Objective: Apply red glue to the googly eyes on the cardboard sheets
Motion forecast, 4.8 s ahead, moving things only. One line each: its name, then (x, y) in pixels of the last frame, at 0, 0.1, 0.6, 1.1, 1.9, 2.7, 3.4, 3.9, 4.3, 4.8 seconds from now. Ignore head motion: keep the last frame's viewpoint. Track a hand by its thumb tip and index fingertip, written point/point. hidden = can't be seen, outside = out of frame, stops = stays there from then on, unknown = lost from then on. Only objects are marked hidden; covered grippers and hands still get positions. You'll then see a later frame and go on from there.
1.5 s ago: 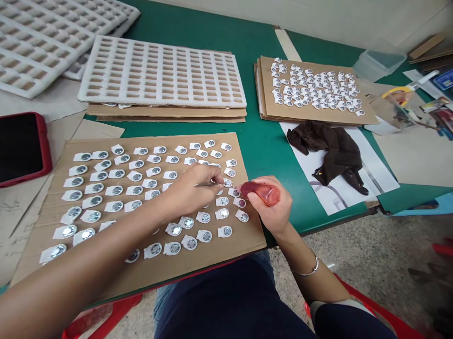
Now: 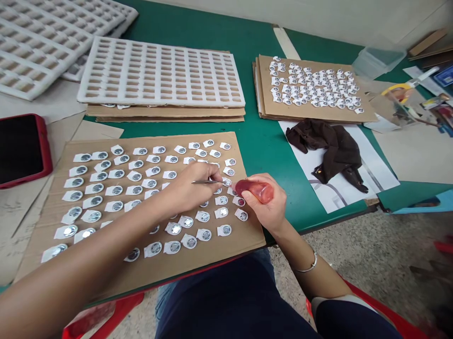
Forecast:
red glue squeeze bottle: (256, 190) (256, 191) (278, 180) (289, 179) (302, 183) (294, 162) (253, 174) stops
metal tweezers: (210, 183) (210, 183) (212, 185) (194, 199) (217, 207) (226, 212) (238, 231) stops
left hand: (220, 185)/(219, 187) (220, 185)/(219, 188) (221, 187)/(221, 190) (214, 190)/(211, 187) (232, 202)/(231, 204) (233, 204)/(236, 211) (238, 218)/(239, 217) stops
right hand: (244, 192)/(249, 181) (244, 192)/(250, 181) (283, 175)/(277, 170) (305, 169)/(288, 171) (317, 175)/(301, 173) (288, 156)/(282, 157) (235, 178)/(244, 174) stops

